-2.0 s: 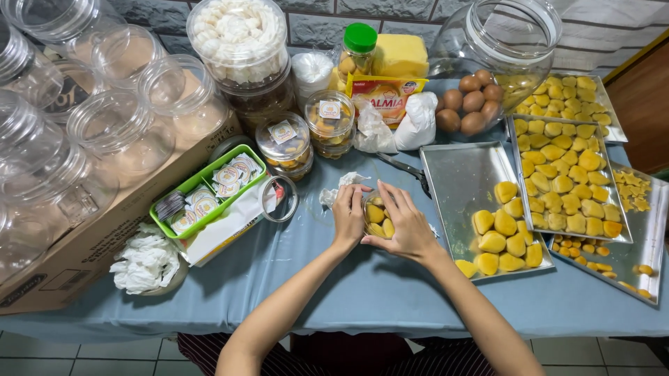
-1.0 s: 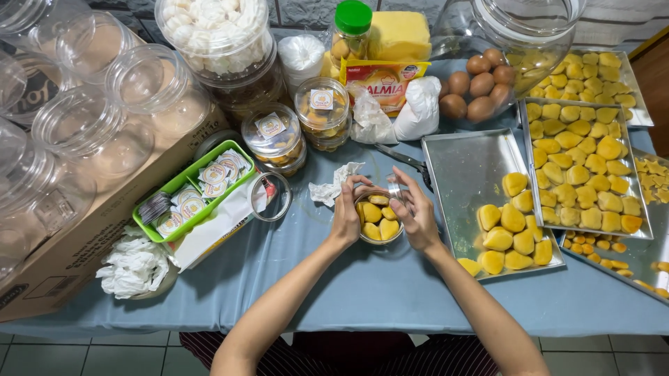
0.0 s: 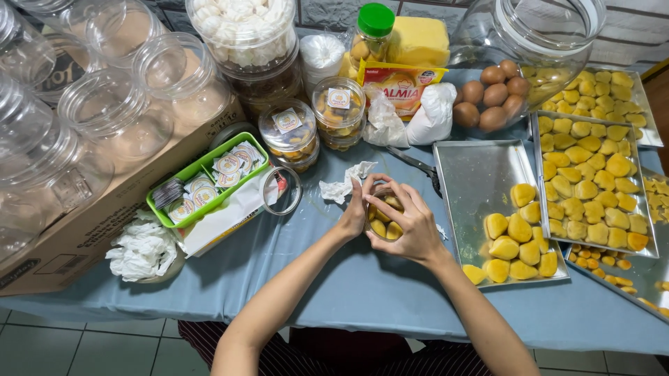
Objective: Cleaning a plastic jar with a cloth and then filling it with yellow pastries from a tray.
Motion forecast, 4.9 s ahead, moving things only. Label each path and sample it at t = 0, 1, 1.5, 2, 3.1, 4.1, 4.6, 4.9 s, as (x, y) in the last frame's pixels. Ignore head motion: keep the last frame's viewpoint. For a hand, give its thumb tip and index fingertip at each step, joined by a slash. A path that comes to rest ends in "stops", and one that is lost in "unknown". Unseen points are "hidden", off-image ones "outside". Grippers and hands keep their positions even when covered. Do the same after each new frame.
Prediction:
small clear plastic jar of yellow pastries: (386, 216) (386, 218) (394, 207) (382, 180) (381, 186) stops
left hand: (351, 178)/(394, 181) (362, 254)/(392, 191) (383, 238)/(393, 183) (380, 202)/(365, 152) (388, 211)/(363, 151) (385, 214)/(375, 162) stops
right hand: (368, 232)/(367, 198) (370, 233)/(370, 197) (374, 207)/(392, 180) (359, 180)/(388, 152) (388, 216)/(363, 152) (378, 212)/(375, 160) (374, 211)/(379, 159) (367, 205)/(381, 160)

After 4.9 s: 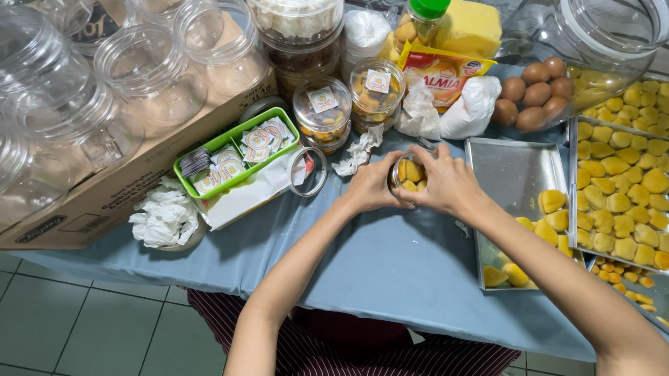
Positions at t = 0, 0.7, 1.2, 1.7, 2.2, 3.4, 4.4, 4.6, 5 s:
small clear plastic jar of yellow pastries: (410, 176) (413, 179) (413, 180) (418, 162) (392, 181) (377, 181) (394, 191) (397, 189) (400, 181)
left hand: (411, 206)/(406, 155) (407, 206)/(403, 156) (407, 208)/(407, 160) (404, 172)/(409, 131) (377, 156)/(405, 155) (371, 159)/(396, 158) (383, 161)/(409, 162) (385, 163)/(411, 164) (388, 156)/(410, 158)
right hand: (395, 195)/(413, 150) (407, 211)/(404, 150) (407, 209)/(413, 154) (407, 182)/(430, 129) (376, 193)/(374, 164) (355, 200)/(358, 161) (372, 214)/(372, 168) (374, 208)/(377, 165) (377, 191)/(391, 154)

